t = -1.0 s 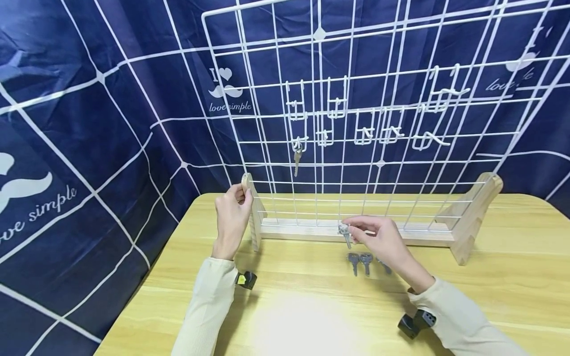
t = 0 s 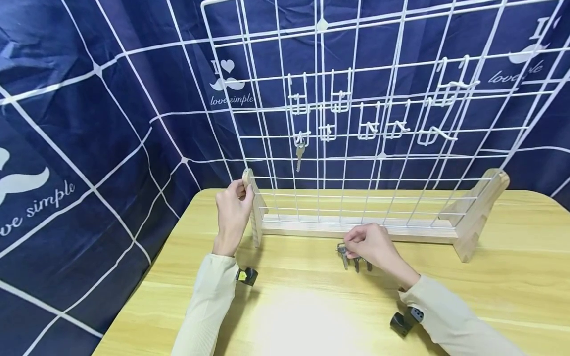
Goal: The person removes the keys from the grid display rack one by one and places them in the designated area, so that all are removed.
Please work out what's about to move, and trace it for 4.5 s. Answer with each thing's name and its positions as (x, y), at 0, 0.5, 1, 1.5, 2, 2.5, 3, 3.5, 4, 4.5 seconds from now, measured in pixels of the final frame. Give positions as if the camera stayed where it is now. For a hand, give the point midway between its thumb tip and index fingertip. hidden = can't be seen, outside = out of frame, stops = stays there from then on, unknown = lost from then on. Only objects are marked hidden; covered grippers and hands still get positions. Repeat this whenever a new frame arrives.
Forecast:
right hand: (354, 246) (353, 247) (356, 245) (352, 243) (345, 257) (350, 258) (350, 257) (356, 237) (351, 195) (337, 168)

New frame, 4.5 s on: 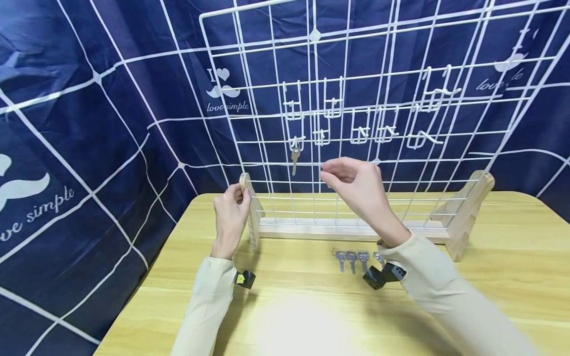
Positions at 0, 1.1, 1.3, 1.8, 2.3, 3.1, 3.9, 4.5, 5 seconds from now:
brass-tinted metal key: (295, 158) (293, 159) (294, 158) (298, 160) (299, 161) (306, 181) (316, 204) (322, 221) (324, 229)
right hand: (331, 171) (310, 155) (307, 152) (311, 152) (314, 153) (323, 176) (333, 201) (339, 220) (340, 227)

